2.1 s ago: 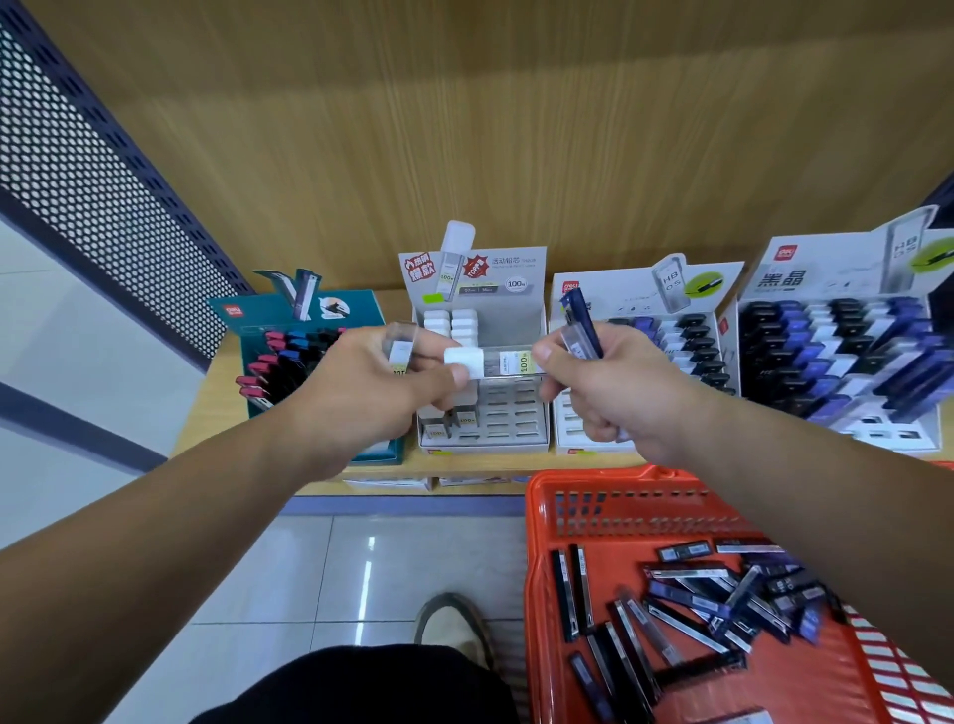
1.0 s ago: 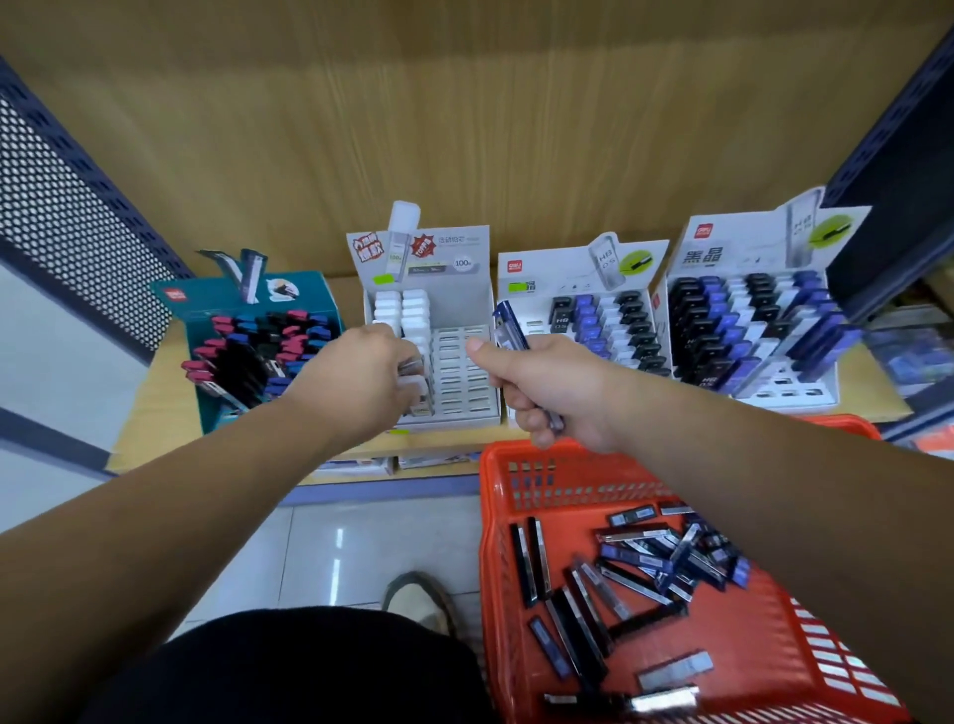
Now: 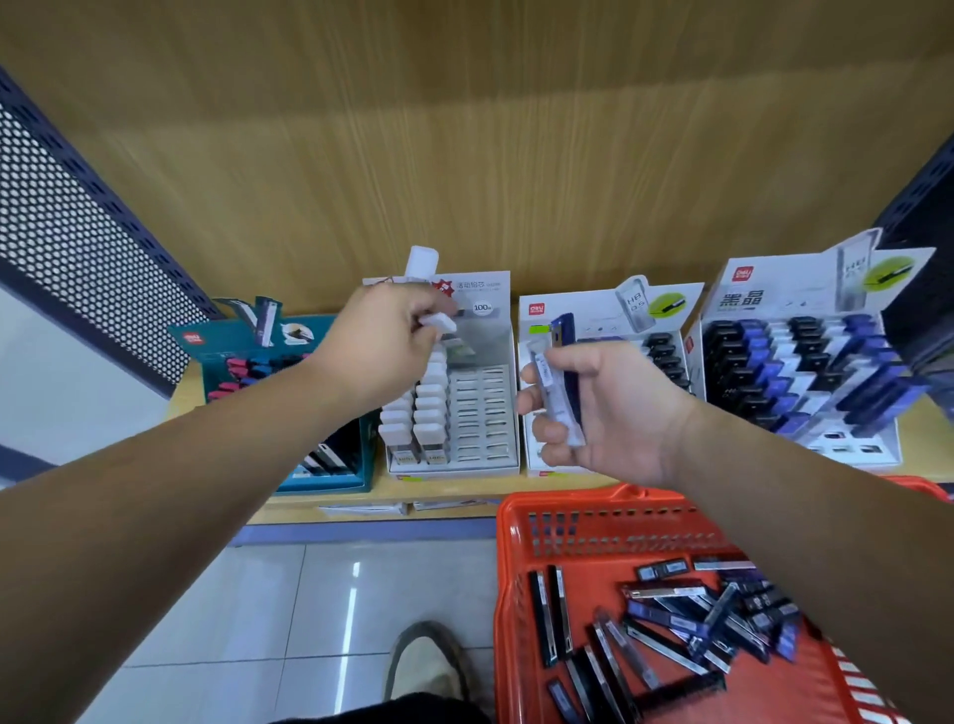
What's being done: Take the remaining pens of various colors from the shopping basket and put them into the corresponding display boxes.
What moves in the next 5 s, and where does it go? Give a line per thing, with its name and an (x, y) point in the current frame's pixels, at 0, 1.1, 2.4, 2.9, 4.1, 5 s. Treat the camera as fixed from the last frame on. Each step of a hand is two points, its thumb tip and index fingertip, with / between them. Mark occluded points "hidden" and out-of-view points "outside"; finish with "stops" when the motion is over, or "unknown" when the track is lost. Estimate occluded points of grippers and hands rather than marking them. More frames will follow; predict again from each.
clear lead case with white cap: (446, 331) hidden (466, 344) stops
translucent gray lead case: (553, 394) (579, 398) outside (901, 389) hidden hidden
dark blue lead case: (568, 366) (617, 380) outside outside (875, 389) (277, 416)
left hand: (430, 324)/(452, 316) (512, 323)/(508, 333) (776, 416)/(787, 431) (767, 419)/(783, 431) (784, 348)/(798, 331) (266, 478)/(281, 492)
right hand: (541, 363)/(527, 382) (581, 394)/(567, 398) outside (923, 375)/(942, 387) (834, 427)/(793, 442) (246, 395)/(274, 397)

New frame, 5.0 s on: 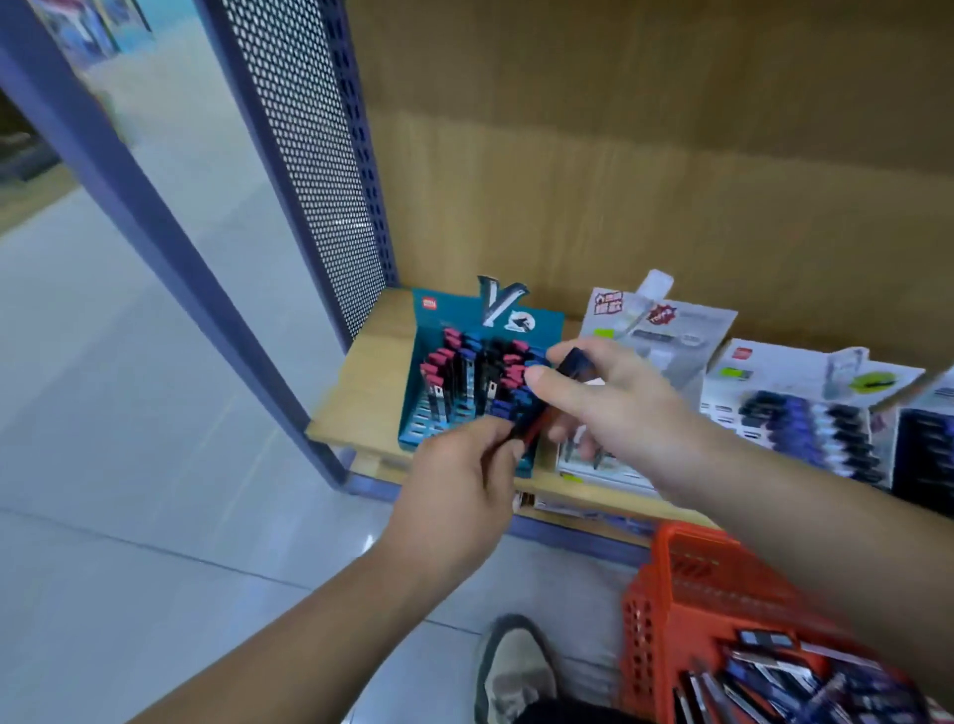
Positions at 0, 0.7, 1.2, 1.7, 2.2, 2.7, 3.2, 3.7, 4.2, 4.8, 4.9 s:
dark blue lead case: (546, 393) (464, 379) (457, 387) (457, 380) hidden hidden hidden hidden hidden hidden hidden
left hand: (510, 443)/(519, 459) (426, 443)/(409, 449) (426, 432)/(425, 410) (456, 429)/(465, 432) (870, 632)/(838, 628) outside outside (721, 692)/(671, 623) outside/(761, 620) outside/(766, 643) outside/(756, 642)
right hand: (530, 368)/(537, 375) (463, 367)/(470, 366) (475, 375)/(480, 379) (487, 381)/(513, 365) (826, 703)/outside outside outside (812, 676)/(866, 664) outside/(824, 634) outside/(825, 651) outside/(818, 653)

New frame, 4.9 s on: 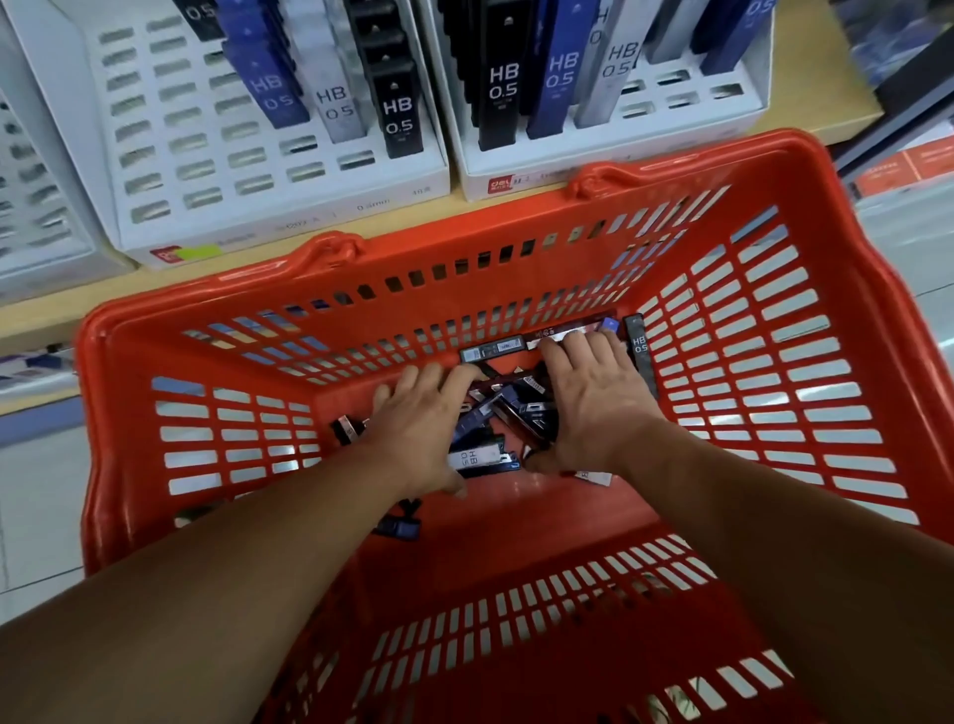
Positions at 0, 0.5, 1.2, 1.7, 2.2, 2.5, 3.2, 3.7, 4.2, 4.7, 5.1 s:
bunch of red, blue and clear lead cases: hidden hidden (454, 424) (448, 413) (406, 410) (319, 388) hidden hidden outside outside outside
bunch of dark lead cases: hidden hidden (531, 393) (535, 382) (613, 456) (709, 391) hidden outside outside outside outside
left hand: (472, 496)/(476, 371) (473, 481)/(434, 398) (438, 454)/(446, 420) (446, 431)/(437, 420) (443, 409)/(424, 404) (458, 409)/(403, 388) unknown
right hand: (521, 467)/(543, 346) (503, 445)/(545, 356) (516, 420)/(550, 381) (532, 409)/(545, 384) (544, 429)/(554, 419) (509, 262)/(602, 307) unknown

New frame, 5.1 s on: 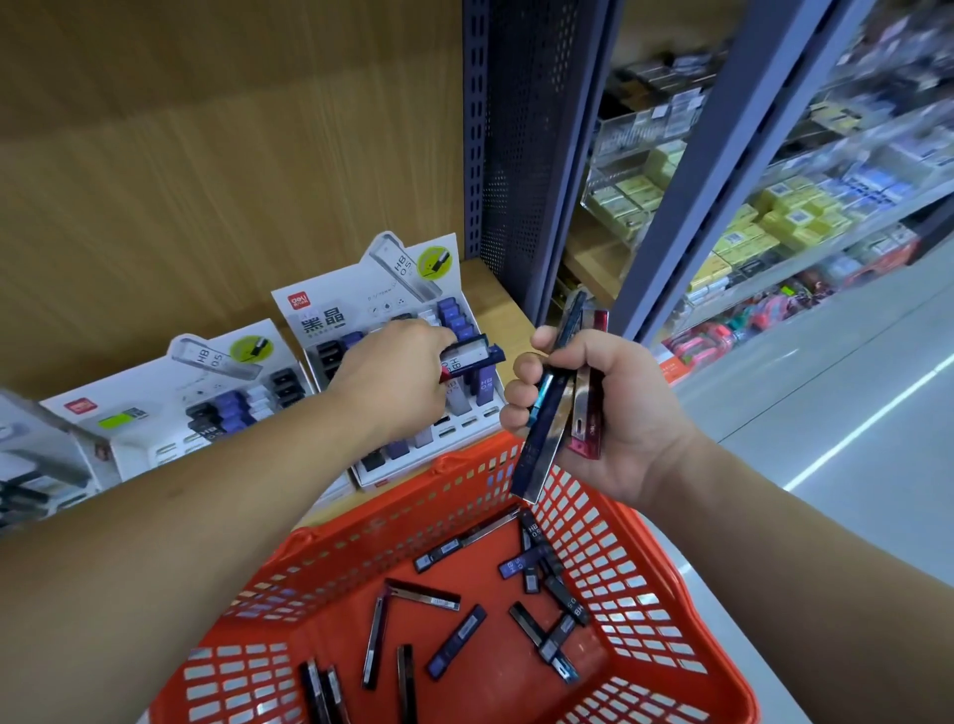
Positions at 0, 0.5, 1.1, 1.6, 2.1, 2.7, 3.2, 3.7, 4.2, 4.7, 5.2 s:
bunch of red, blue and clear lead cases: (468, 358) (448, 330) (336, 456) (171, 484) (122, 509) (210, 476) (230, 479) (296, 437) (327, 432) (331, 427) (327, 456)
bunch of dark lead cases: (563, 397) (548, 400) (457, 365) (403, 387) (273, 424) (325, 416) (433, 391) (461, 408) (498, 337) (464, 383) (434, 375)
translucent gray lead case: hidden hidden hidden hidden hidden hidden (339, 372) (371, 402) (464, 393) (458, 408) hidden
black lead case with teal cap: hidden hidden hidden hidden hidden hidden hidden hidden (356, 413) (365, 403) (370, 445)
dark lead case with blue cap: hidden hidden hidden hidden hidden hidden hidden (340, 347) (343, 358) (341, 358) (356, 392)
left hand: (431, 381)/(443, 370) (452, 355)/(440, 354) (437, 445)/(407, 417) (266, 457)/(264, 451) (227, 477)/(197, 486) (288, 482)/(270, 497) (279, 476)/(268, 486) (342, 387)/(359, 405) (352, 390)/(360, 409) (354, 394)/(375, 391) (372, 430)/(383, 431)
right hand: (542, 365)/(537, 342) (517, 346)/(516, 338) (448, 297)/(418, 307) (350, 337)/(361, 343) (180, 392)/(208, 426) (231, 416)/(257, 427) (363, 351)/(371, 357) (392, 370)/(394, 362) (482, 364)/(481, 358) (468, 393)/(463, 391) (354, 341)/(369, 354)

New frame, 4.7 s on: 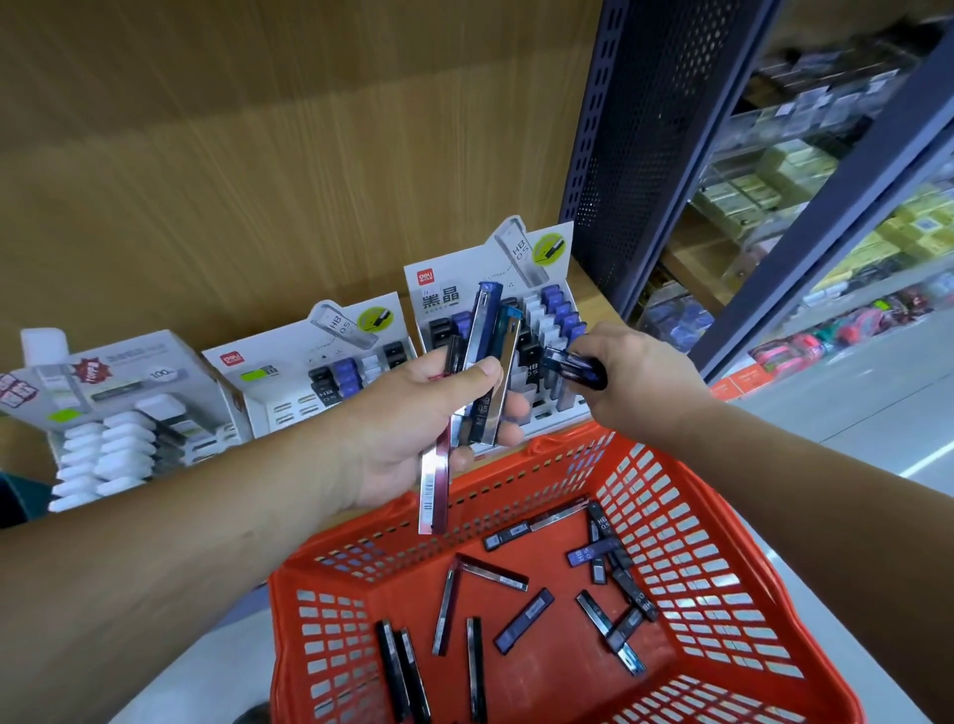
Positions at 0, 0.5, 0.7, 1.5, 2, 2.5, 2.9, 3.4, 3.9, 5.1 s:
bunch of red, blue and clear lead cases: (467, 396) (470, 421) (447, 417) outside outside outside outside outside outside outside
bunch of dark lead cases: (574, 367) (582, 352) (575, 361) outside outside outside outside outside outside outside
black lead case with teal cap: (499, 376) (510, 415) (490, 411) outside outside outside outside outside outside hidden
dark lead case with blue cap: (480, 331) (502, 363) (488, 345) outside outside outside outside outside outside outside
left hand: (494, 366)/(506, 366) (517, 399)/(520, 402) (495, 389)/(500, 404) outside outside outside outside outside outside outside
right hand: (575, 378)/(575, 375) (509, 315)/(516, 329) (507, 318)/(503, 321) outside outside outside outside outside outside outside

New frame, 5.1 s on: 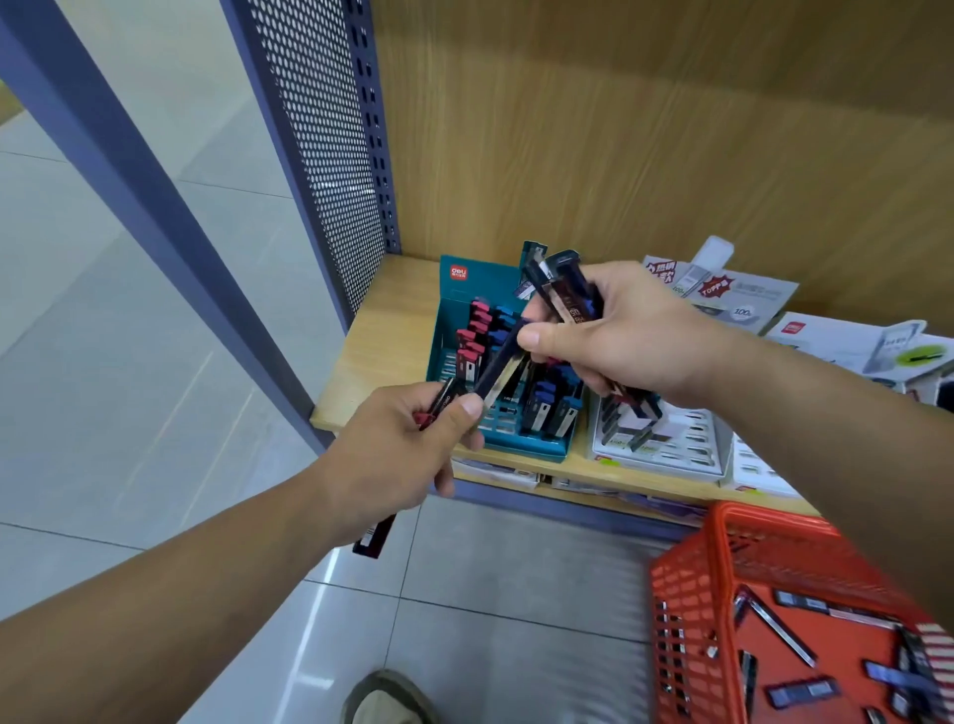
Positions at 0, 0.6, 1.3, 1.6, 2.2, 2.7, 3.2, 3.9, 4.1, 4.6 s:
bunch of red, blue and clear lead cases: (425, 436) (409, 442) (415, 453) (445, 451) (432, 440) (437, 443) (427, 428) (453, 382) (454, 389) (467, 386)
bunch of dark lead cases: (584, 325) (504, 326) (506, 317) (522, 339) (561, 312) (531, 350) (531, 350) (525, 346) (548, 348) (624, 390)
black lead case: hidden hidden (439, 389) (475, 398) (518, 358) (512, 383) (516, 392) hidden hidden hidden
left hand: (470, 393)/(475, 427) (440, 377)/(457, 408) (466, 421)/(473, 435) (504, 431)/(512, 442) (467, 449)/(471, 453) (462, 379)/(481, 412) (460, 407)/(466, 419) (448, 384)/(452, 371) (446, 391)/(457, 385) (464, 389)/(473, 382)
right hand: (530, 334)/(539, 328) (491, 348)/(501, 343) (484, 343)/(503, 346) (494, 379)/(503, 376) (545, 335)/(565, 348) (533, 366)/(536, 365) (520, 367)/(529, 371) (512, 372)/(535, 377) (519, 367)/(541, 379) (566, 317)/(564, 355)

